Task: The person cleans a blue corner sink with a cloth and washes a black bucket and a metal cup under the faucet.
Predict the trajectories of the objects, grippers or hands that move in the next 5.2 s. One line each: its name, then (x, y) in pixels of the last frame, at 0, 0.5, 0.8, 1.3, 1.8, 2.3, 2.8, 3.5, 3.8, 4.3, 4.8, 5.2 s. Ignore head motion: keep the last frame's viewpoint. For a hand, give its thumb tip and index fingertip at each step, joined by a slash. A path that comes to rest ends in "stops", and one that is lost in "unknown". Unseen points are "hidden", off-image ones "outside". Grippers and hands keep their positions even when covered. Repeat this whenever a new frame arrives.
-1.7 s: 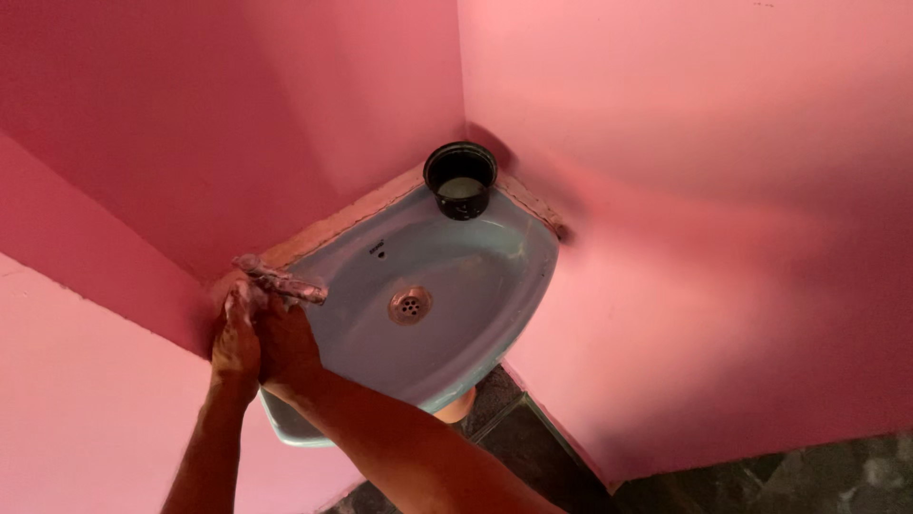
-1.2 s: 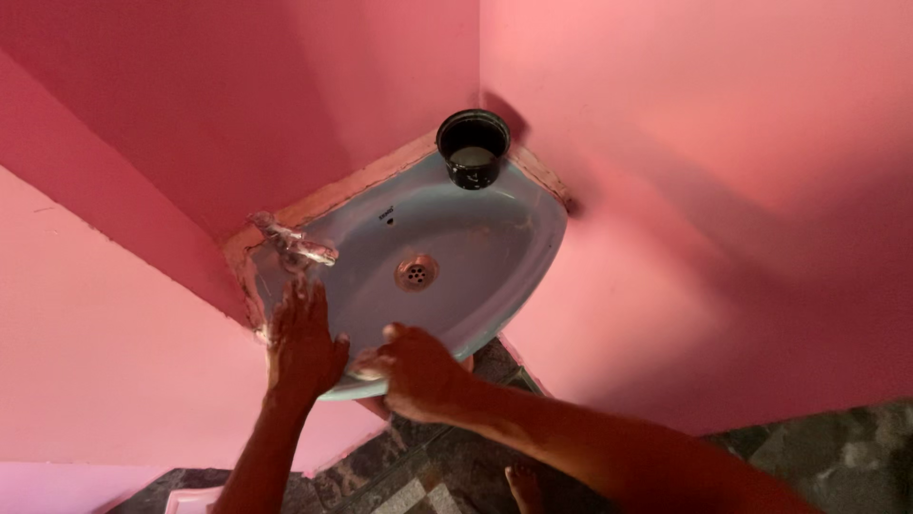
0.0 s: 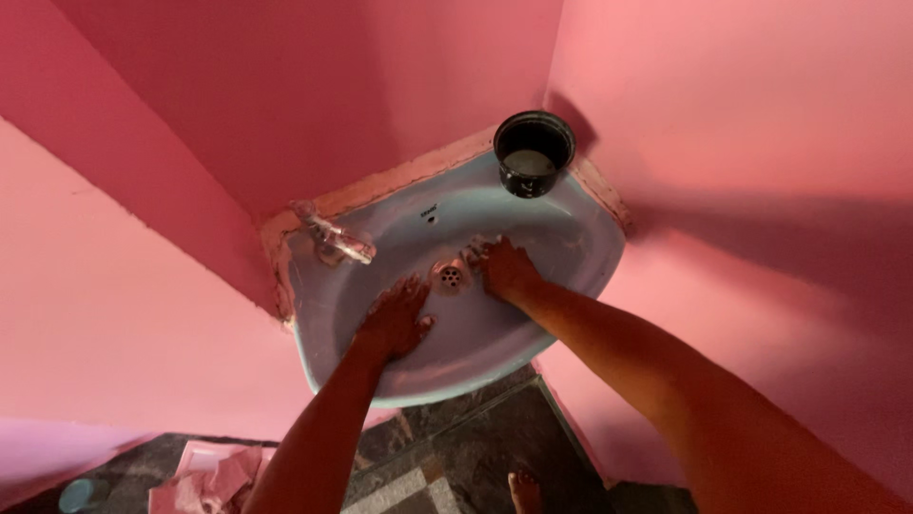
left hand: (429, 318)/(425, 279) (430, 317)/(425, 279) (427, 316)/(421, 280) (413, 310)/(412, 277) (407, 307)/(409, 275) (389, 293)/(397, 285) (385, 292)/(398, 273) (388, 301)/(399, 281) (390, 302)/(401, 284) (392, 299)/(403, 276) (401, 303)/(413, 278) (404, 313)/(417, 283)
right hand: (486, 279)/(476, 260) (484, 282)/(473, 270) (474, 280)/(469, 273) (454, 283)/(447, 274) (451, 268)/(449, 260) (414, 298)/(413, 288) (417, 307)/(418, 298) (403, 288)/(407, 280) (398, 284)/(404, 278) (399, 296)/(405, 289) (462, 273)/(457, 264) (480, 263)/(483, 254)

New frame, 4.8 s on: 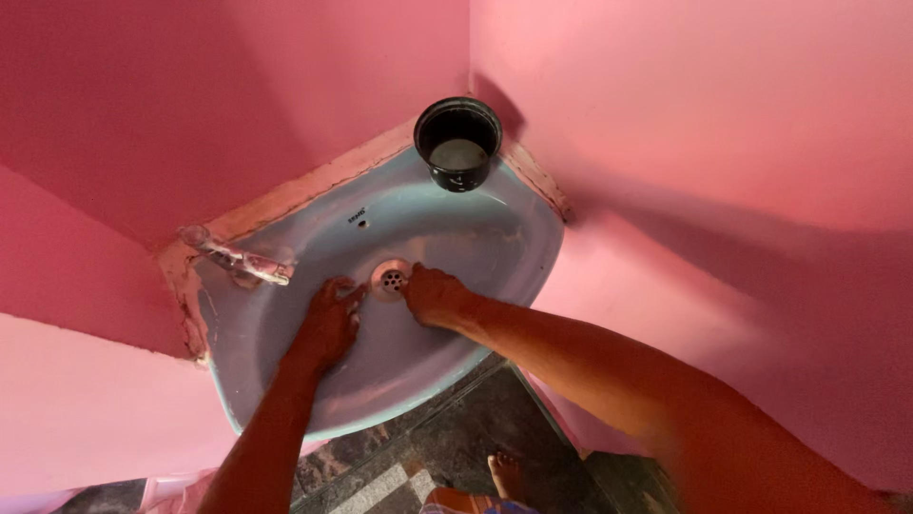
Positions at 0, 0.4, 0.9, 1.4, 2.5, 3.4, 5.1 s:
small black plastic bucket: (458, 143) (458, 143) (458, 143) (458, 143) (458, 143) (402, 171) hidden
small soapy scrubbing cloth: hidden hidden hidden (409, 345) (442, 157) hidden hidden
left hand: (353, 318)/(363, 287) (358, 328)/(368, 292) (375, 343)/(366, 307) (375, 369)/(375, 342) (414, 196)/(402, 180) (378, 178)/(364, 185) unknown
right hand: (416, 274)/(410, 265) (435, 261)/(438, 250) (414, 305)/(412, 295) (425, 340)/(416, 332) (467, 167)/(445, 145) (416, 217)/(419, 188) unknown

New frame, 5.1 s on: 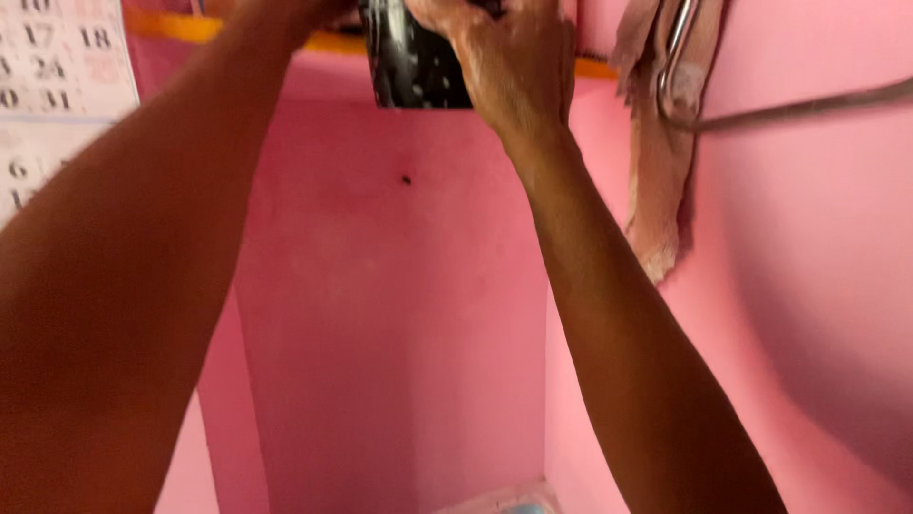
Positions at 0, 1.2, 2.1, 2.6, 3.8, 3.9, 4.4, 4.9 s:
small black plastic bucket: (425, 50) outside outside hidden hidden hidden hidden hidden
steel cup: hidden outside outside (378, 289) outside outside outside outside
left hand: (358, 38)/(321, 43) outside outside (383, 315)/(355, 248) outside outside outside outside
right hand: outside/(463, 27) outside outside (387, 277)/(404, 224) outside outside outside outside

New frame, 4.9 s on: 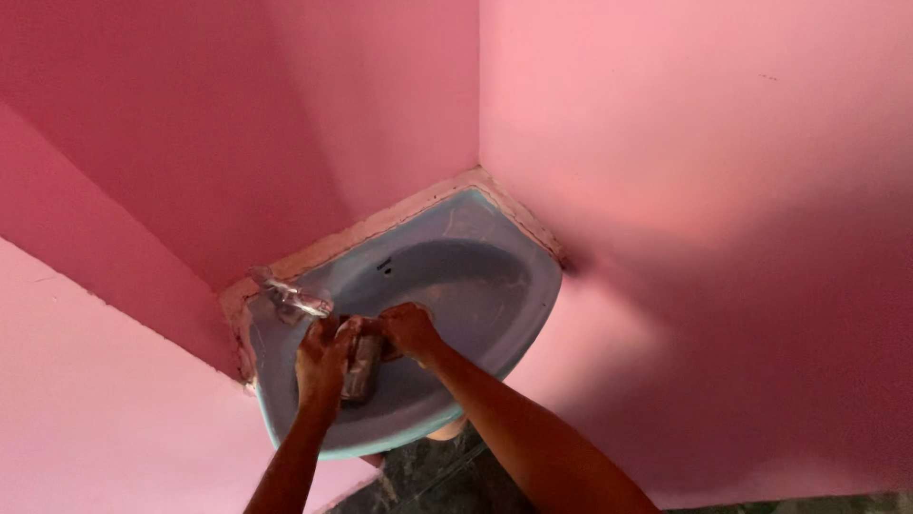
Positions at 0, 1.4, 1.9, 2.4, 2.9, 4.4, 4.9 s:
steel cup: (361, 364) (386, 336) (387, 353) (398, 326) hidden (368, 338) (387, 333)
left hand: (350, 324)/(347, 321) (305, 267)/(297, 270) (311, 341)/(332, 332) (332, 281)/(318, 258) (298, 249)/(294, 227) (362, 299)/(370, 298) (369, 300)/(382, 305)
right hand: (377, 337)/(363, 324) (339, 359)/(349, 339) (329, 360)/(338, 347) (351, 339)/(353, 321) (348, 340)/(357, 319) (341, 316)/(370, 295) (386, 292)/(413, 298)

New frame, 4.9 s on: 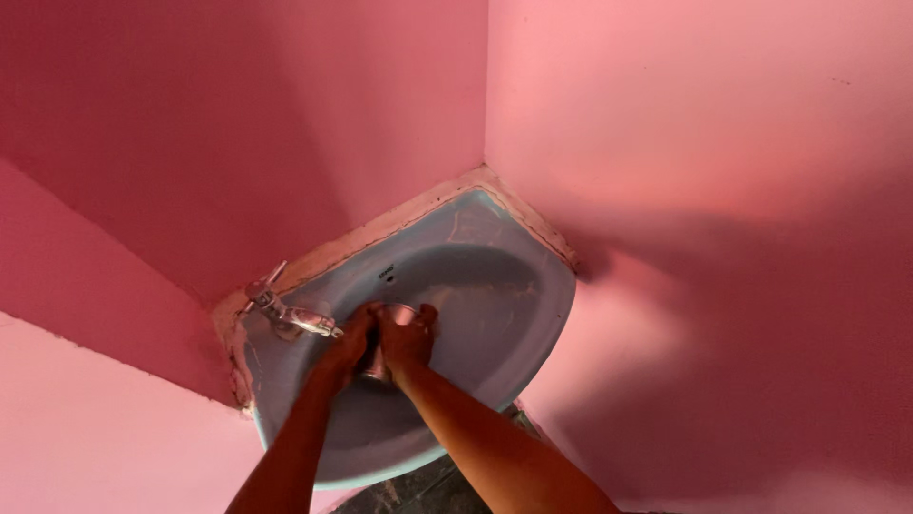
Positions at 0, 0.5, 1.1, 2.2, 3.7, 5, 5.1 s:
steel cup: (388, 340) (378, 339) (361, 345) (360, 344) (354, 331) stops
left hand: (367, 307)/(381, 310) (351, 313)/(376, 312) (352, 339)/(357, 337) (339, 340)/(347, 330) (325, 325)/(318, 334) (299, 294)/(281, 255) (299, 292)/(284, 256)
right hand: (385, 297)/(413, 301) (360, 339)/(388, 278) (356, 373)/(350, 309) (364, 389)/(360, 330) (345, 369)/(355, 335) (345, 371)/(358, 348) (348, 366)/(360, 343)

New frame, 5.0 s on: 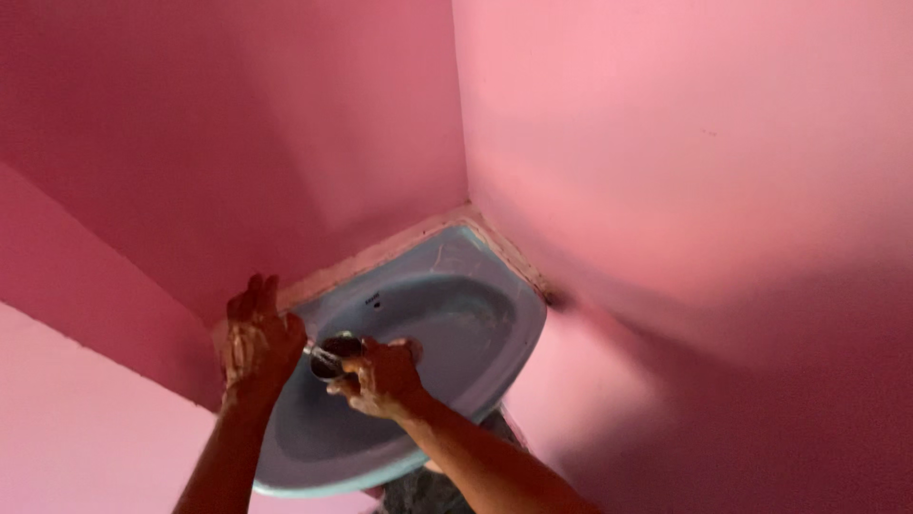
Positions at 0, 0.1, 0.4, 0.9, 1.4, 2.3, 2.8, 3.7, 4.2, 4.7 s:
steel cup: (341, 360) (341, 355) (342, 351) (339, 350) (343, 355) (322, 297) (280, 280) (283, 286) (289, 281) (275, 286)
left hand: (289, 316)/(274, 278) (289, 314)/(277, 279) (290, 299)/(277, 276) (266, 311)/(270, 275) (266, 312)/(277, 277) (262, 303)/(233, 282) (274, 297)/(267, 283) (294, 297)/(300, 291) (285, 299)/(297, 295) (315, 278)/(317, 272)
right hand: (331, 393)/(345, 370) (334, 387)/(347, 365) (338, 381)/(352, 362) (331, 383)/(347, 364) (335, 385)/(342, 367) (311, 330)/(328, 307) (277, 314)/(294, 289) (288, 321)/(314, 301) (298, 314)/(313, 296) (290, 315)/(295, 293)

